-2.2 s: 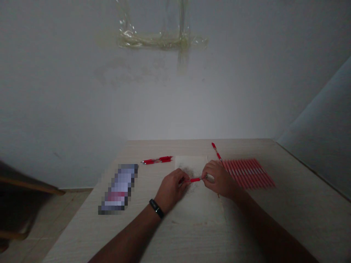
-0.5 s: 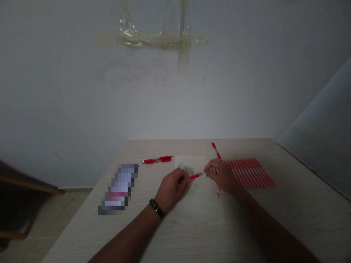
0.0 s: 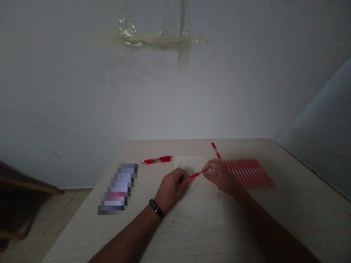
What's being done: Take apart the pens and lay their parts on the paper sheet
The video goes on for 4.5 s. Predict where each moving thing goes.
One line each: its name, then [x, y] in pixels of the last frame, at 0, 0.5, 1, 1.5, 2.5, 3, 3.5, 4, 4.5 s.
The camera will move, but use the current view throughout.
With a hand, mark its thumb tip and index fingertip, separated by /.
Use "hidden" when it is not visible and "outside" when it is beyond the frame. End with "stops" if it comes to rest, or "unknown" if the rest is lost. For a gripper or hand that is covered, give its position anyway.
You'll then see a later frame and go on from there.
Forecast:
right hand: [204, 172]/[204, 173] [202, 175]/[203, 176] [203, 175]/[204, 175] [207, 172]/[207, 173] [208, 178]/[208, 180] [208, 175]/[208, 177] [206, 175]/[207, 177] [207, 177]/[207, 179] [209, 169]/[208, 172]

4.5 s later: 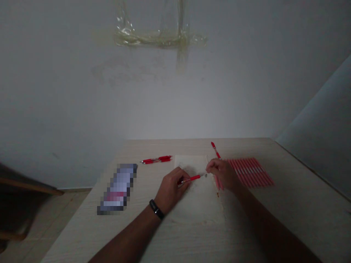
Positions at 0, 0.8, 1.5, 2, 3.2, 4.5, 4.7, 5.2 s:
red retractable pen: [189, 180] [188, 180] [188, 178] [188, 179] [190, 180] [184, 173] stops
left hand: [190, 181]/[188, 182] [189, 181]/[188, 181] [189, 179]/[188, 180] [189, 180]/[189, 181] [190, 181]/[189, 183] [187, 174]/[184, 172] [188, 176]/[184, 174] [190, 176]/[186, 175]
right hand: [209, 169]/[208, 172] [208, 173]/[207, 171] [204, 172]/[205, 172] [203, 175]/[202, 174] [200, 176]/[204, 181] [201, 177]/[196, 175] [200, 179]/[197, 177] [200, 179]/[198, 177]

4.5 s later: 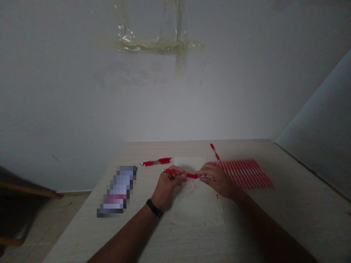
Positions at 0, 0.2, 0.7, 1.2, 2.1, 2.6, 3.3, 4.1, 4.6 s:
red retractable pen: [183, 175] [184, 174] [185, 175] [184, 175] [210, 165] [211, 167] [209, 170] [209, 164] [193, 173]
left hand: [186, 176]/[183, 174] [187, 177]/[183, 175] [189, 177]/[185, 176] [188, 177]/[184, 175] [187, 176]/[184, 176] [192, 191]/[193, 179] [189, 197]/[192, 181] [189, 197]/[192, 181] [191, 179]/[194, 178]
right hand: [200, 179]/[195, 177] [199, 180]/[197, 178] [199, 180]/[198, 179] [200, 180]/[198, 179] [209, 166]/[208, 166] [212, 162]/[211, 165] [208, 166]/[208, 170] [211, 163]/[211, 163] [198, 177]/[200, 174]

